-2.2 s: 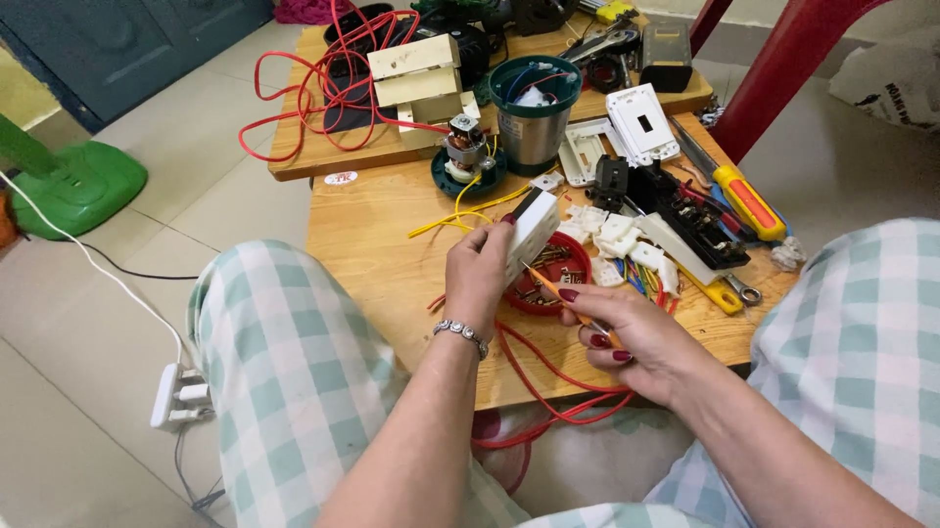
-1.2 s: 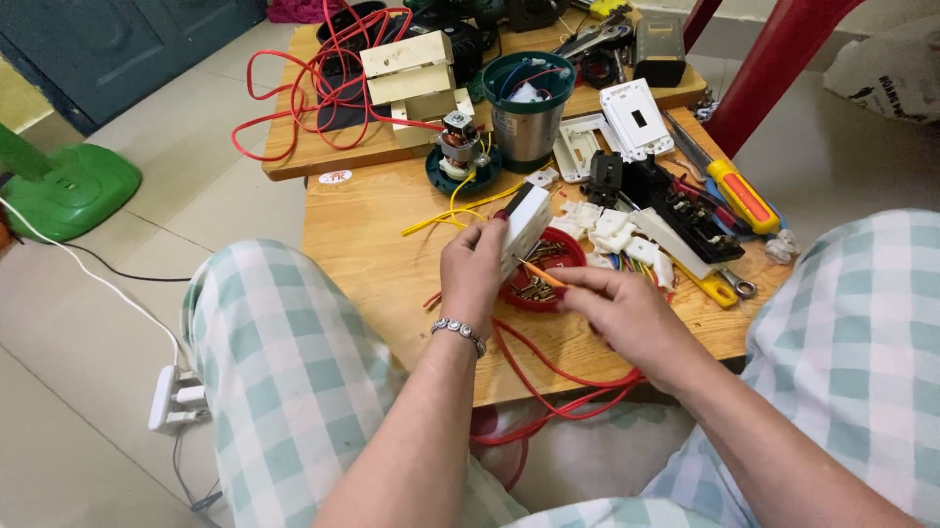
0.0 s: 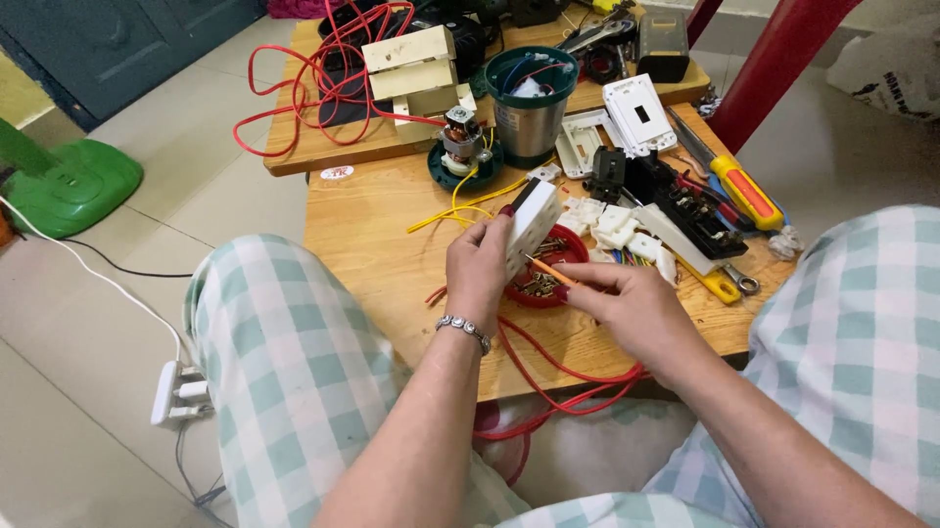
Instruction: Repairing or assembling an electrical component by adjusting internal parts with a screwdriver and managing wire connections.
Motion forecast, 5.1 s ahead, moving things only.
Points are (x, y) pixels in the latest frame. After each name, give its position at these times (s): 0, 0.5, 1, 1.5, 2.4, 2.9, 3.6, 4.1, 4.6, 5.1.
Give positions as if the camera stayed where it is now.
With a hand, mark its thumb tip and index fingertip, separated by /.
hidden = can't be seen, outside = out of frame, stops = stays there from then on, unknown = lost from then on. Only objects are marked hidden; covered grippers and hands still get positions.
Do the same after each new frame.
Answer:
orange tester screwdriver: (566, 280) (574, 289) (571, 291) (574, 290) (564, 275) (561, 273) (573, 272) (573, 279) (576, 272) (581, 251)
white socket cover: (535, 221) (535, 219) (535, 218) (537, 216) (536, 215) (536, 216) (534, 215) (536, 220) (541, 221) (560, 220)
black socket base with brass terminals: (519, 201) (517, 198) (514, 203) (515, 199) (515, 198) (515, 199) (511, 199) (515, 202) (521, 206) (541, 215)
left hand: (516, 217)/(518, 225) (517, 212)/(521, 220) (523, 218)/(523, 223) (520, 217)/(518, 220) (519, 213)/(517, 217) (517, 216)/(515, 215) (515, 215)/(513, 215) (521, 218)/(517, 220) (528, 222)/(523, 225) (544, 229)/(543, 227)
right hand: (570, 295)/(559, 273) (577, 286)/(562, 271) (579, 289)/(558, 278) (581, 286)/(559, 270) (573, 292)/(564, 277) (580, 291)/(562, 273) (579, 296)/(569, 266) (586, 307)/(571, 283) (579, 299)/(565, 283) (560, 271)/(558, 264)

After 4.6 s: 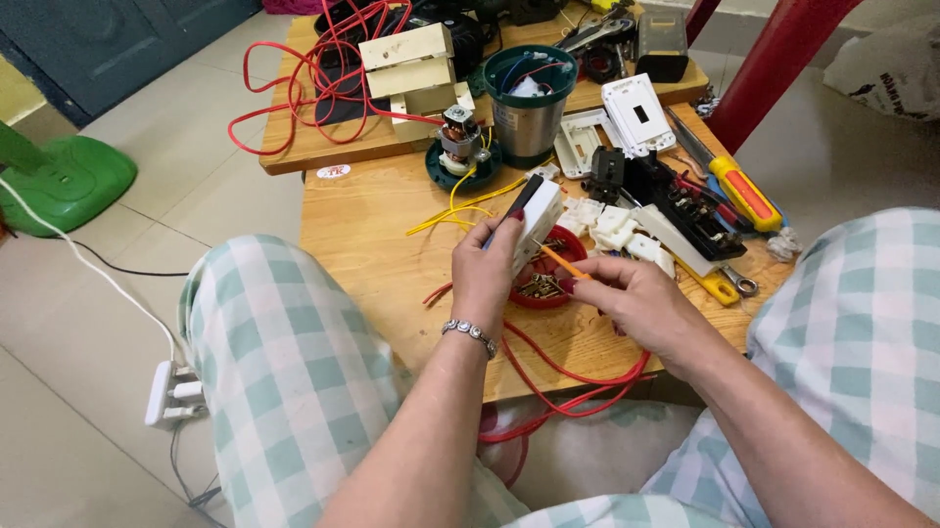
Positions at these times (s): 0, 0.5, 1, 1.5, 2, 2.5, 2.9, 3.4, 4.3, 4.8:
orange tester screwdriver: (573, 270) (578, 249) (583, 248) (585, 251) (608, 253) (615, 246) (604, 247) (608, 258) (581, 252) (629, 237)
white socket cover: (539, 219) (557, 216) (556, 217) (556, 224) (517, 216) (522, 217) (566, 224) (575, 219) (560, 215) (564, 224)
black socket base with brass terminals: (519, 204) (539, 212) (546, 212) (546, 215) (502, 205) (511, 204) (561, 213) (564, 212) (529, 218) (510, 215)
yellow wire: (452, 211) (453, 219) (455, 221) (453, 222) (444, 217) (445, 217) (456, 226) (458, 225) (452, 227) (445, 229)
left hand: (525, 220)/(521, 223) (542, 227)/(540, 225) (543, 229)/(545, 228) (545, 234)/(543, 228) (504, 219)/(502, 218) (512, 220)/(515, 221) (550, 236)/(556, 230) (553, 237)/(559, 231) (546, 233)/(527, 219) (526, 217)/(521, 220)
right hand: (576, 297)/(563, 281) (557, 269)/(556, 261) (562, 268)/(564, 261) (562, 271)/(560, 266) (580, 269)/(582, 263) (589, 261)/(586, 266) (576, 233)/(576, 264) (566, 241)/(572, 252) (538, 259)/(562, 243) (598, 245)/(594, 239)

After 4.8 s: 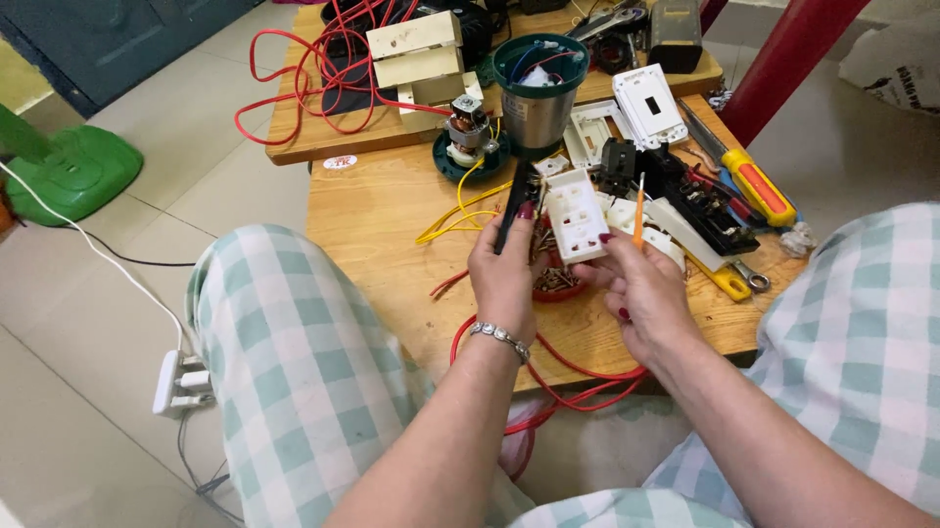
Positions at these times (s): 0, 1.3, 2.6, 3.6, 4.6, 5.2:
orange tester screwdriver: (639, 229) (648, 247) (612, 229) (617, 269) (592, 236) (573, 252)
white socket cover: (576, 216) (624, 227) (597, 197) stops
black socket base with brass terminals: (517, 205) (499, 208) (513, 208) (569, 221) (524, 211) (521, 208)
left hand: (533, 208)/(527, 211) (498, 204)/(492, 206) (506, 207)/(508, 211) (553, 215)/(555, 213) (510, 208)/(514, 202) (505, 210)/(508, 198)
right hand: (607, 237)/(602, 231) (634, 261)/(668, 243) (604, 251)/(597, 236) (602, 230)/(593, 229) (600, 254)/(589, 231) (594, 269)/(577, 244)

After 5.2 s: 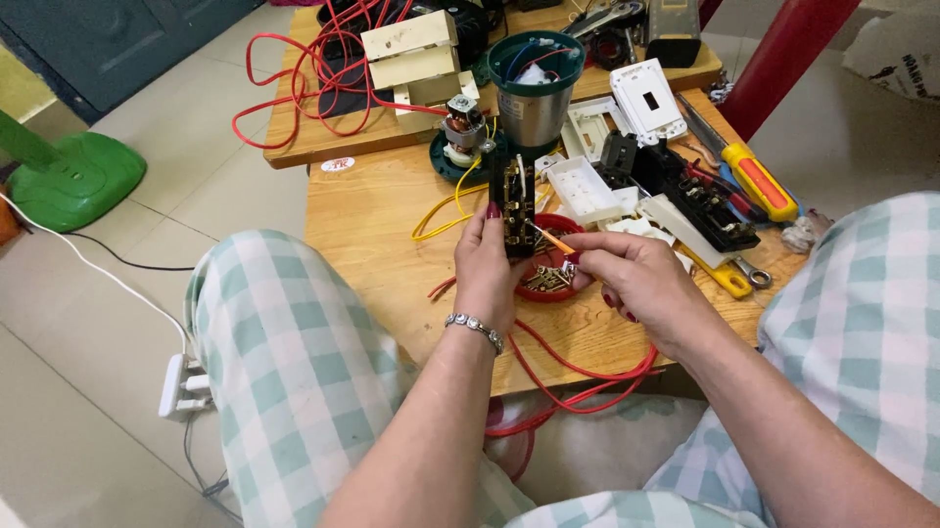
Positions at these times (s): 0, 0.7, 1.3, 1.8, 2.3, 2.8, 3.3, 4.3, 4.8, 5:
orange tester screwdriver: (566, 249) (579, 254) (586, 264) (581, 260) (576, 251) (577, 250) (579, 250) (594, 250) (583, 248) (582, 247)
black socket base with brass terminals: (514, 207) (528, 197) (540, 195) (542, 196) (535, 196) (534, 199) (531, 200) (530, 201) (513, 213) (517, 214)
left hand: (498, 208)/(501, 197) (504, 208)/(513, 190) (517, 207)/(528, 195) (520, 211)/(531, 199) (514, 213)/(523, 196) (513, 213)/(519, 197) (511, 217)/(518, 199) (510, 217)/(517, 201) (491, 214)/(508, 217) (493, 214)/(510, 216)
right hand: (586, 266)/(569, 241) (590, 260)/(570, 239) (587, 259)/(569, 255) (593, 280)/(576, 253) (593, 277)/(584, 251) (606, 267)/(580, 257) (612, 271)/(589, 250) (611, 271)/(590, 244) (594, 269)/(581, 246) (591, 266)/(582, 244)

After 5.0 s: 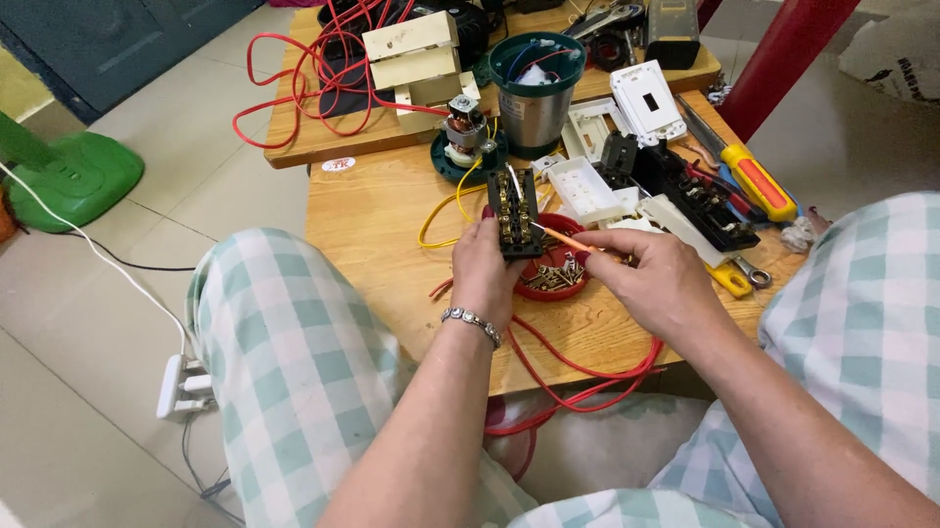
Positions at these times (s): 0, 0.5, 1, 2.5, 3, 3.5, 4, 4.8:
black socket base with brass terminals: (515, 213) (519, 214) (519, 215) (512, 215) (512, 214) (519, 206) (529, 195) (542, 195)
left hand: (492, 213)/(509, 215) (497, 211)/(512, 218) (489, 219)/(504, 221) (485, 216)/(499, 220) (485, 212)/(499, 216) (515, 197)/(514, 196) (519, 197)/(512, 181) (532, 201)/(525, 171)

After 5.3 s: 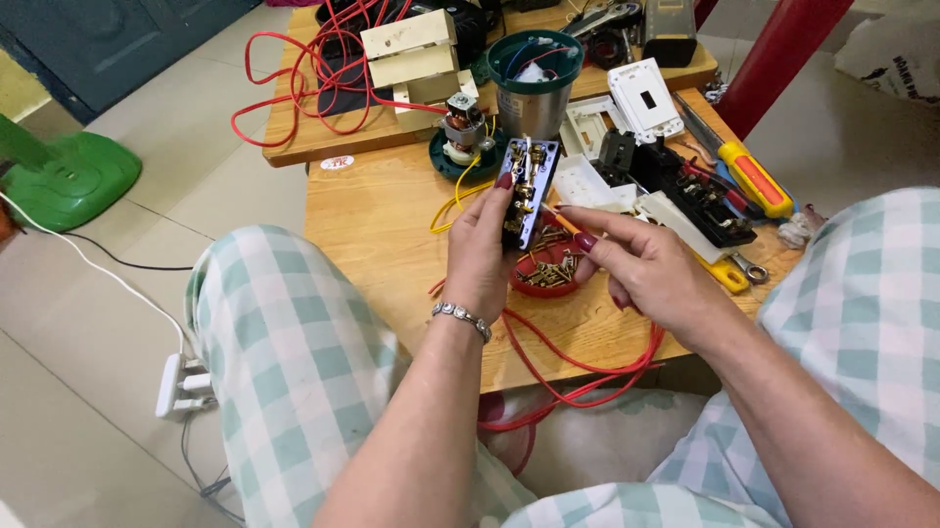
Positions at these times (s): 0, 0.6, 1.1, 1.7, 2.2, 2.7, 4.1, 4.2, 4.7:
orange tester screwdriver: (574, 230) (576, 249) (557, 246) (618, 243) (632, 232) (624, 236) (606, 241) (602, 240) (589, 247)
black socket base with brass terminals: (524, 194) (543, 216) (548, 218) (559, 217) (571, 224) (566, 222) (557, 235) (558, 237) (559, 242)
left hand: (506, 185)/(513, 182) (545, 211)/(533, 195) (530, 207)/(533, 215) (552, 220)/(548, 208) (564, 229)/(559, 218) (558, 225)/(555, 211) (542, 221)/(542, 225) (543, 218)/(543, 227) (550, 223)/(546, 233)
right hand: (592, 244)/(571, 212) (596, 259)/(566, 230) (571, 260)/(550, 223) (581, 250)/(585, 250) (594, 254)/(592, 249) (593, 255)/(591, 253) (581, 258)/(568, 242) (581, 256)/(570, 247) (577, 258)/(572, 256)

